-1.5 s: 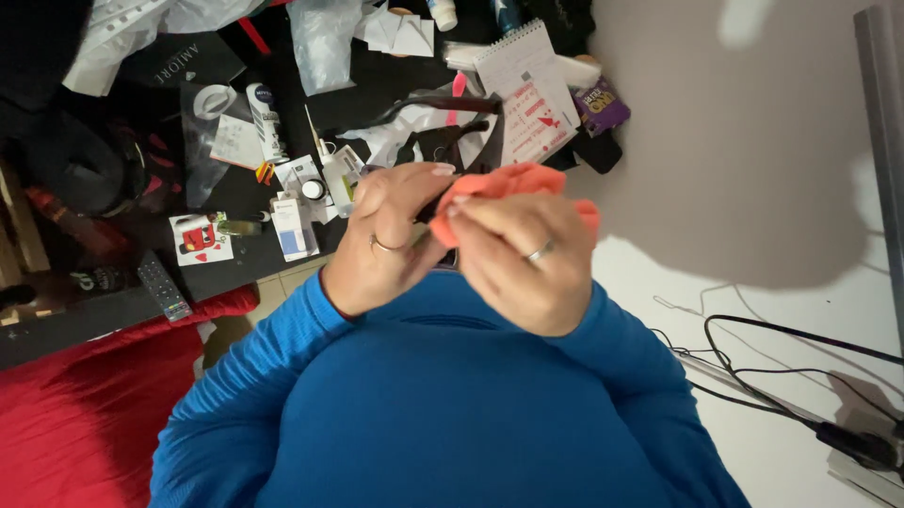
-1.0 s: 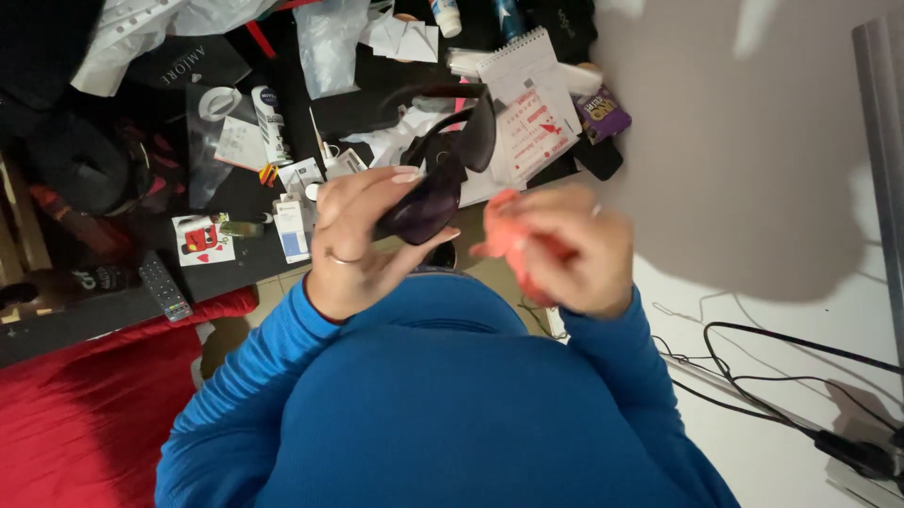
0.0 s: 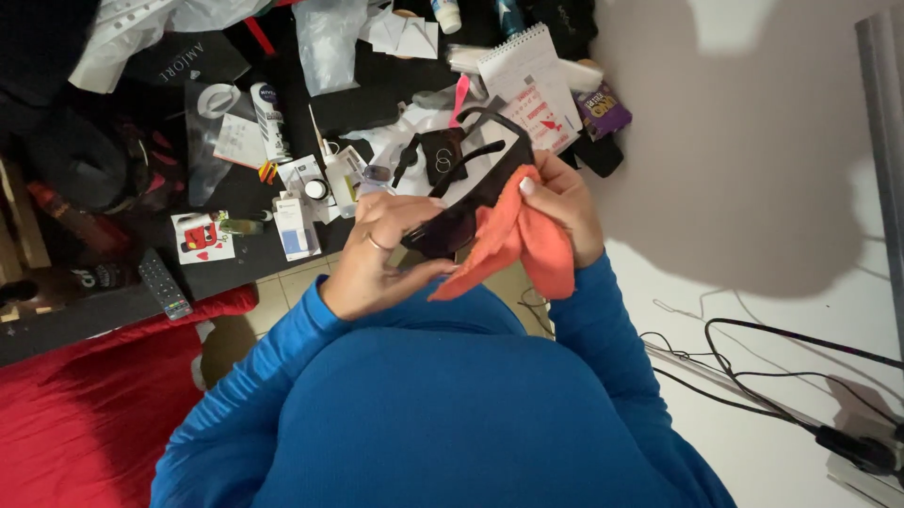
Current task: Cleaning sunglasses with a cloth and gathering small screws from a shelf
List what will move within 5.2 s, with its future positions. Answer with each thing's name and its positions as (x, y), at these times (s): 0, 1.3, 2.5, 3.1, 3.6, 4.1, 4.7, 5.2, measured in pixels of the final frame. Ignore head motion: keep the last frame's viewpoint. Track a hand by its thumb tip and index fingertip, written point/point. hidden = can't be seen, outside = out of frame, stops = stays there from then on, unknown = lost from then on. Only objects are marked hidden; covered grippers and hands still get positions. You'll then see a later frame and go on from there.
black sunglasses: (472, 202) (458, 181) (472, 196) (468, 183) (472, 182) (467, 174) (430, 148) (391, 135)
orange cloth: (520, 237) (548, 191) (503, 175) (501, 215) (513, 197) (508, 188) (478, 190) (466, 253)
left hand: (460, 266)/(441, 210) (451, 206)/(459, 191) (461, 221)/(479, 204) (451, 217)/(455, 155) (456, 214)/(461, 154) (454, 204)/(470, 165) (416, 162)/(430, 134) (369, 144)/(381, 109)
right hand: (523, 183)/(522, 174) (569, 155)/(595, 142) (511, 154)/(511, 146) (490, 197)/(501, 179) (506, 150)/(516, 145) (518, 155)/(537, 140) (465, 190)/(474, 162) (445, 230)/(445, 222)

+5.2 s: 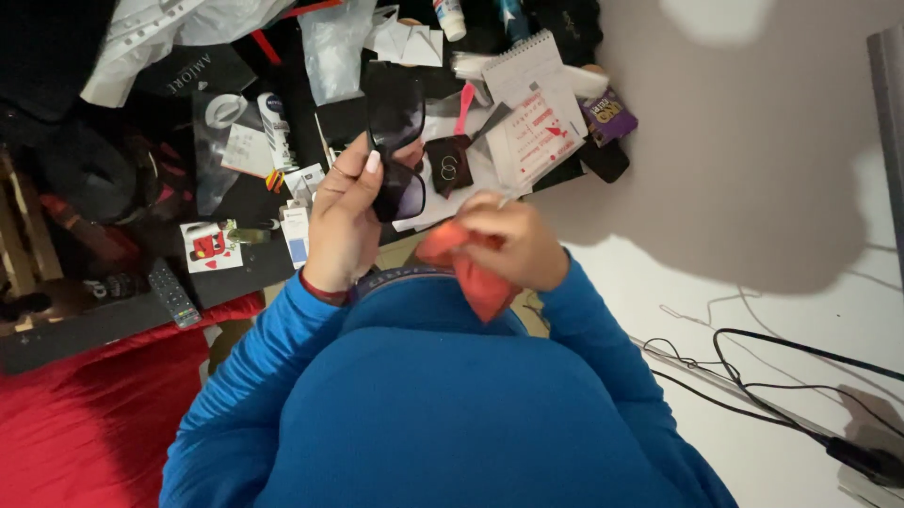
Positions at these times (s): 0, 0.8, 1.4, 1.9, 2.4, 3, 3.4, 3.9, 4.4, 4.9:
black sunglasses: (397, 148) (407, 176) (458, 228) (442, 229) (433, 219) (442, 193) (374, 129) (367, 123) (374, 125) (380, 122)
orange cloth: (472, 265) (457, 272) (504, 264) (498, 263) (503, 257) (508, 238) (529, 216) (536, 227) (515, 233) (517, 233)
left hand: (375, 158)/(387, 123) (382, 180)/(387, 147) (444, 239)/(448, 218) (429, 242)/(430, 230) (387, 193)/(391, 165) (428, 223)/(421, 185) (368, 158)/(343, 139) (362, 141)/(342, 127) (362, 143)/(344, 127) (360, 133)/(347, 120)
right hand: (451, 243)/(451, 234) (434, 238)/(440, 224) (463, 227)/(472, 165) (460, 233)/(462, 199) (470, 219)/(470, 197) (481, 199)/(491, 182) (512, 171)/(516, 163) (520, 183)/(520, 176) (494, 193)/(494, 185) (497, 193)/(496, 187)

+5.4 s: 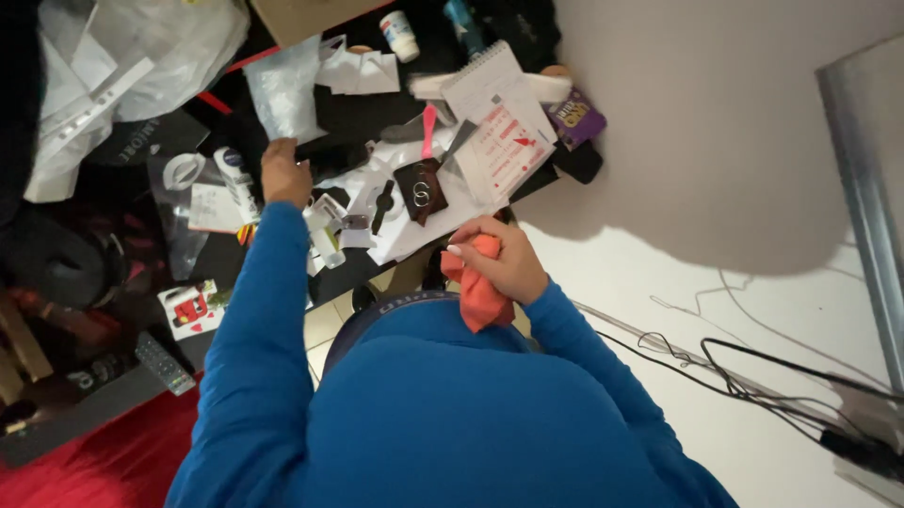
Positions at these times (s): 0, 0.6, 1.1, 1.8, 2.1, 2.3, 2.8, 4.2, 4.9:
orange cloth: (479, 285) (453, 339) (426, 440) outside outside outside outside outside outside
left hand: (306, 160)/(295, 139) (359, 223)/(359, 220) (405, 438)/(447, 368) outside outside outside outside outside outside
right hand: (453, 248)/(453, 237) (437, 296)/(440, 284) (427, 396)/(440, 376) outside outside outside outside outside outside

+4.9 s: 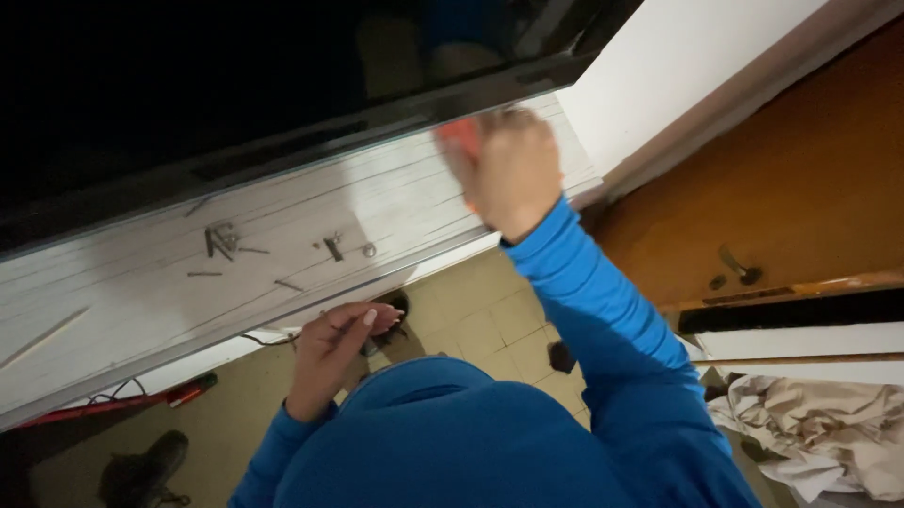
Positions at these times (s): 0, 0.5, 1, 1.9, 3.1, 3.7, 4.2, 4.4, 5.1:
orange cloth: (463, 141) (535, 160) (505, 145) (527, 160) stops
wide-headed silver screw: (369, 250) (369, 250) (369, 250) (368, 247) hidden (315, 355) stops
left hand: (371, 311)/(389, 307) (355, 323)/(375, 315) (356, 334)/(363, 318) (313, 292)/(296, 281) (298, 336)/(344, 334) (285, 326)/(327, 325) (272, 332)/(314, 331) (266, 329)/(322, 318) (265, 328)/(324, 314)
right hand: (445, 153)/(476, 133) (533, 163)/(548, 139) (505, 134)/(522, 107) (372, 240)/(369, 234) (341, 259)/(333, 256) (325, 285)/(320, 281) (302, 273)/(310, 271) (299, 273)/(311, 270) (351, 245)/(354, 225)

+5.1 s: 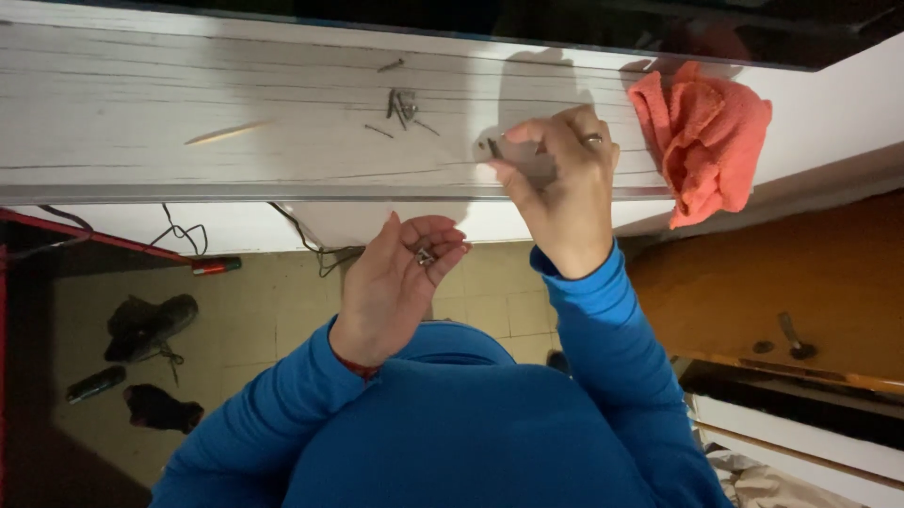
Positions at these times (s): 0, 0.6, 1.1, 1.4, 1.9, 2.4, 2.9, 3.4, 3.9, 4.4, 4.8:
wide-headed silver screw: (424, 257) (427, 256) (426, 255) (418, 254) (398, 249) (393, 247) hidden hidden hidden hidden hidden
left hand: (385, 211)/(441, 218) (384, 207)/(448, 216) (388, 207)/(437, 216) (386, 206)/(432, 214) (366, 205)/(418, 211) (365, 206)/(413, 211) (389, 205)/(434, 216) (395, 205)/(439, 218) (392, 210)/(434, 221) (404, 216)/(450, 228) (413, 219)/(458, 233)
right hand: (498, 161)/(516, 141) (518, 148)/(522, 149) (432, 217)/(435, 214) (438, 178)/(435, 178) (412, 125)/(420, 91) (447, 119)/(450, 119) (445, 170)/(442, 181) (437, 126)/(441, 119) (440, 113)/(433, 114) (474, 143)/(475, 161) (488, 180)/(486, 202)

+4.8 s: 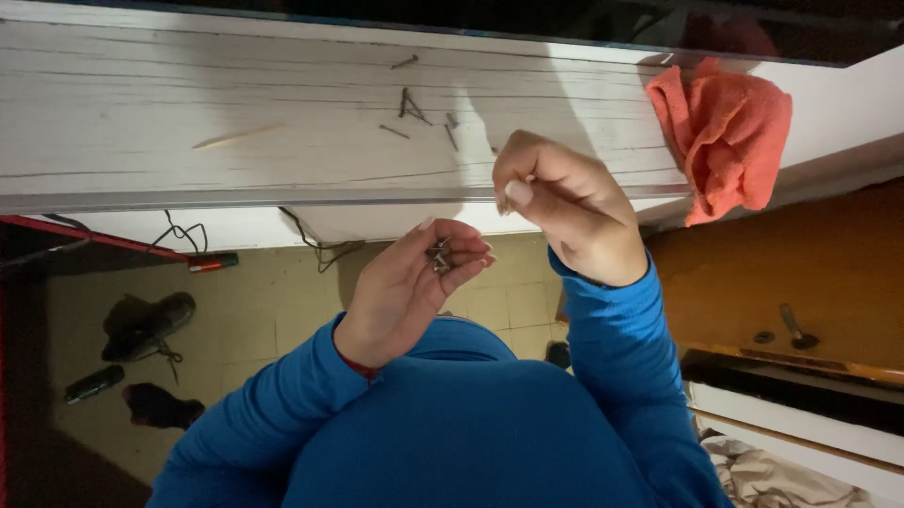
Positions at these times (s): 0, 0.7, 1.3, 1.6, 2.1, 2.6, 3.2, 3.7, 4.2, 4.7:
short silver screw: (451, 120) (451, 120) (446, 129) (448, 130) (435, 240) hidden hidden hidden hidden hidden
dark metal screw: (404, 62) (404, 62) (404, 62) (404, 62) (404, 62) (404, 62) (404, 62) (404, 62) (410, 92) (415, 117)
left hand: (426, 220)/(472, 234) (419, 215)/(459, 221) (412, 215)/(472, 210) (413, 218)/(473, 210) (421, 216)/(460, 218) (414, 218)/(470, 213) (396, 228)/(457, 225) (362, 228)/(424, 228) (350, 227)/(412, 232) (348, 225)/(415, 232)
right hand: (511, 183)/(508, 205) (453, 211)/(452, 196) (450, 136)/(461, 130) (463, 128)/(468, 130) (443, 224)/(443, 221) (456, 144)/(474, 130) (429, 192)/(429, 202) (427, 118)/(425, 100) (408, 130)/(424, 84) (432, 129)/(429, 111)

